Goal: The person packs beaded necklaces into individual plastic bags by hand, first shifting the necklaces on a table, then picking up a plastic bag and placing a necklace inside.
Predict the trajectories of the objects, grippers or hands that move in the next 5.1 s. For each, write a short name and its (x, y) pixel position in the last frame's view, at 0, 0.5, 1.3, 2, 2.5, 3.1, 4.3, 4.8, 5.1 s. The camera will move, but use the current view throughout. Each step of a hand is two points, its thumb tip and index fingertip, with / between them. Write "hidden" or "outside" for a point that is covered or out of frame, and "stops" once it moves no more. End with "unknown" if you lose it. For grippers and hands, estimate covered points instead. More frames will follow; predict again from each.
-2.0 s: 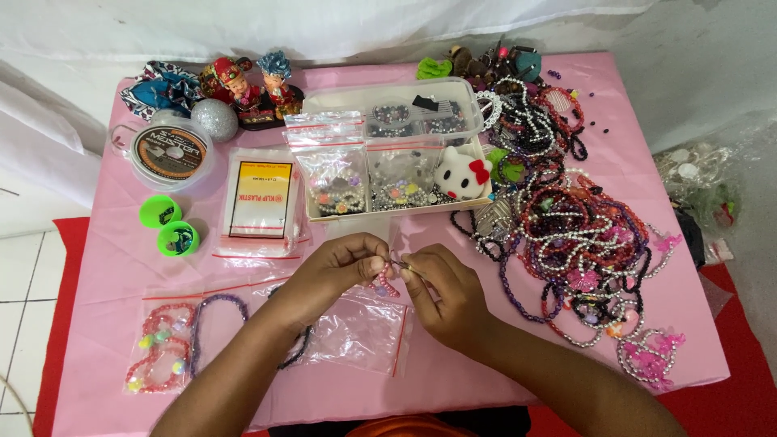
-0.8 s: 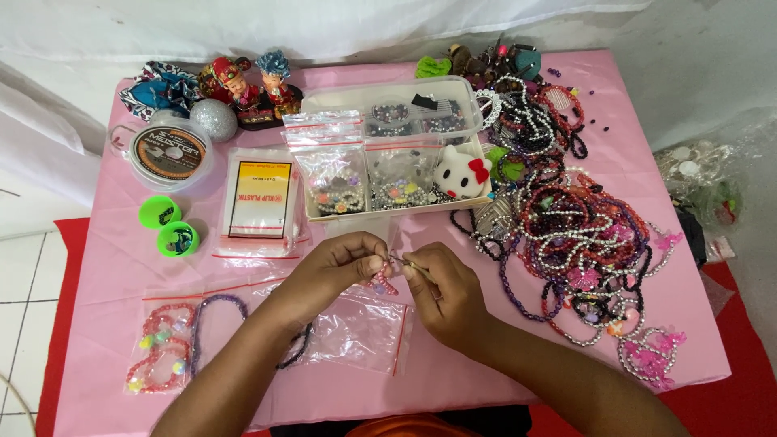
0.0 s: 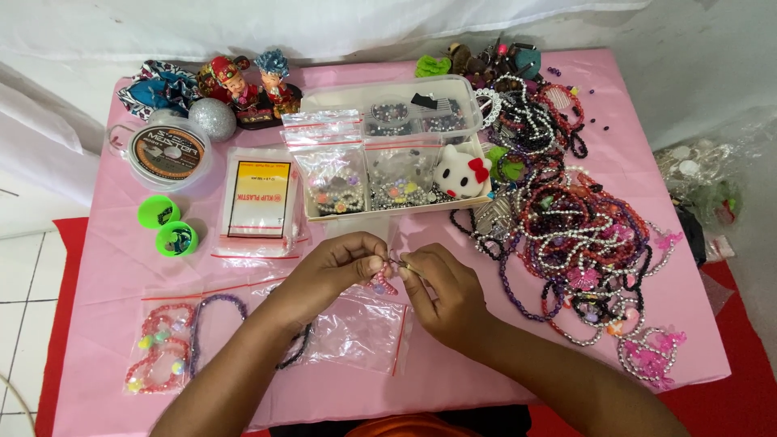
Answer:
pink bead bracelet: (381, 278) (382, 279) (385, 283) (379, 273) (381, 273) (396, 243) (421, 242) (431, 238) (421, 251)
cream utility knife: (422, 278) (423, 278) (432, 275) (432, 261) (431, 286) (430, 311) stops
clear zip bag: (356, 334) (356, 334) (356, 334) (356, 334) (356, 334) (356, 334) (360, 329) (386, 267) (385, 283)
left hand: (384, 260)/(393, 260) (384, 259)/(393, 260) (387, 265)/(396, 257) (374, 264)/(377, 242) (370, 248)/(378, 236) (368, 230)/(376, 218) (373, 339)/(384, 336) (380, 258)/(375, 250) (389, 268)/(394, 264)
right hand: (403, 267)/(401, 262) (402, 268)/(401, 263) (420, 266)/(409, 254) (415, 249)/(412, 246) (391, 292)/(395, 279) (425, 225)/(414, 235) (424, 259)/(407, 235) (430, 248)/(429, 245) (416, 258)/(424, 256)

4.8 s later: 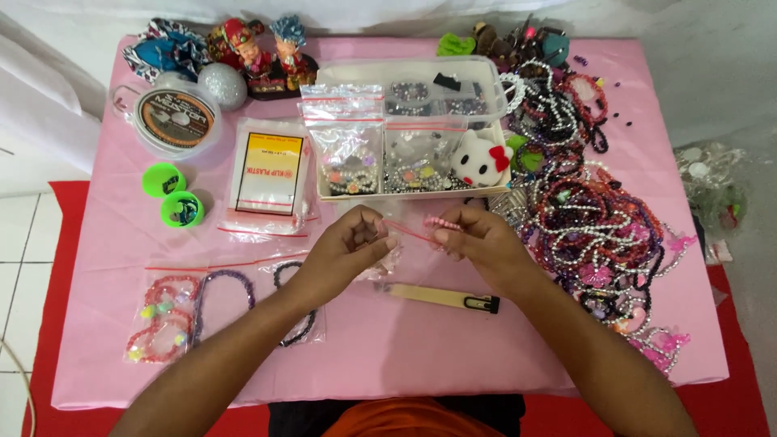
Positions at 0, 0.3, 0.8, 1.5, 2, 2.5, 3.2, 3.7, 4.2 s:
pink bead bracelet: (442, 225) (433, 237) (438, 236) (421, 243) (429, 254) (423, 254) (420, 254) (419, 251) (416, 245)
clear zip bag: (395, 251) (393, 268) (390, 287) (391, 293) (388, 301) (395, 296) (392, 298) (395, 287) (393, 290)
left hand: (391, 242)/(385, 234) (400, 253)/(404, 249) (410, 266)/(400, 255) (405, 269)/(403, 257) (409, 279)/(402, 266) (407, 276)/(409, 264) (406, 276)/(407, 268) (404, 264)/(403, 259) (402, 255)/(400, 253)
right hand: (441, 234)/(439, 232) (427, 244)/(435, 242) (457, 229)/(440, 230) (441, 244)/(417, 240) (445, 244)/(422, 235) (441, 236)/(419, 230) (436, 240)/(418, 215) (430, 242)/(422, 212) (431, 249)/(425, 212)

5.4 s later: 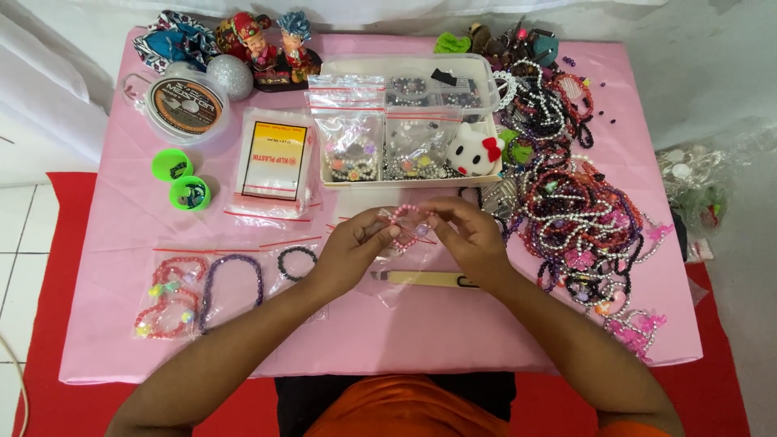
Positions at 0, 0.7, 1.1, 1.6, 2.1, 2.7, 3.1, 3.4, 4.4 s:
pink bead bracelet: (404, 228) (407, 240) (403, 234) (398, 244) (413, 271) (407, 244) (405, 245) (405, 244) (409, 268)
clear zip bag: (396, 263) (397, 268) (399, 262) (397, 253) (414, 245) (393, 221) (400, 220) (401, 222) (408, 246)
left hand: (397, 227)/(405, 211) (407, 235)/(418, 216) (397, 227)/(406, 205) (391, 223)/(401, 200) (413, 266)/(420, 247) (400, 246)/(399, 227) (406, 240)/(401, 221) (404, 236)/(401, 228) (385, 220)/(387, 223)
right hand: (429, 220)/(421, 204) (420, 230)/(407, 217) (431, 218)/(415, 209) (417, 233)/(408, 223) (438, 213)/(440, 208) (426, 227)/(425, 222) (415, 244)/(412, 233) (415, 242)/(411, 236) (426, 230)/(423, 221)

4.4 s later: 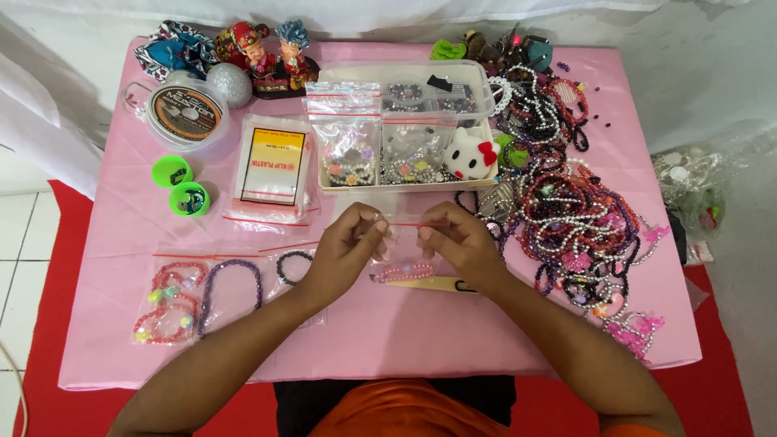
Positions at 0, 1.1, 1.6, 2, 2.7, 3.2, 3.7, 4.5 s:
pink bead bracelet: (406, 272) (396, 272) (384, 255) (377, 250) (425, 231) (430, 308) (417, 307) (407, 340)
clear zip bag: (404, 250) (397, 264) (389, 239) (385, 234) (399, 223) (401, 281) (404, 278) (406, 310)
left hand: (382, 224)/(383, 227) (399, 247)/(396, 245) (376, 217)/(377, 216) (362, 204)/(366, 206) (368, 217)/(379, 182) (400, 321)/(408, 307) (405, 323)/(397, 298) (394, 361)/(385, 347)
right hand: (422, 233)/(419, 225) (410, 243)/(410, 243) (423, 230)/(424, 233) (429, 222)/(431, 223) (436, 219)/(438, 209) (447, 290)/(446, 292) (435, 307)/(439, 312) (431, 327)/(416, 314)

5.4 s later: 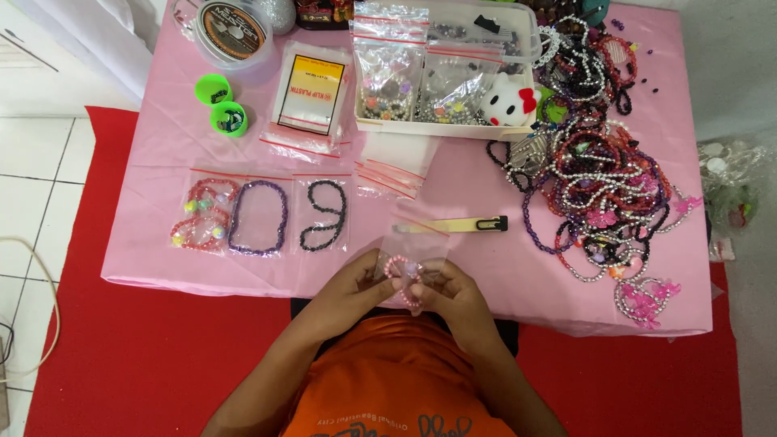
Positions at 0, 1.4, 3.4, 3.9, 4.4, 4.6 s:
pink bead bracelet: (403, 280) (400, 257) (337, 232) stops
clear zip bag: (410, 261) (402, 236) (351, 222) stops
clear zip bag: hidden hidden hidden (409, 166) (453, 168) (482, 156)
bagged purple bead necklace: (259, 217) (231, 221) stops
bagged black bead necklace: (323, 215) (301, 220) stops
bagged red bead necklace with pastel charms: (205, 214) (178, 222) stops
left hand: (408, 278)/(404, 276) (309, 254)/(298, 219) unknown
right hand: (413, 287)/(413, 273) (416, 255)/(412, 240) (362, 246)/(368, 219) (430, 186)/(434, 163) (466, 159)/(459, 158) (533, 179)/(529, 176)

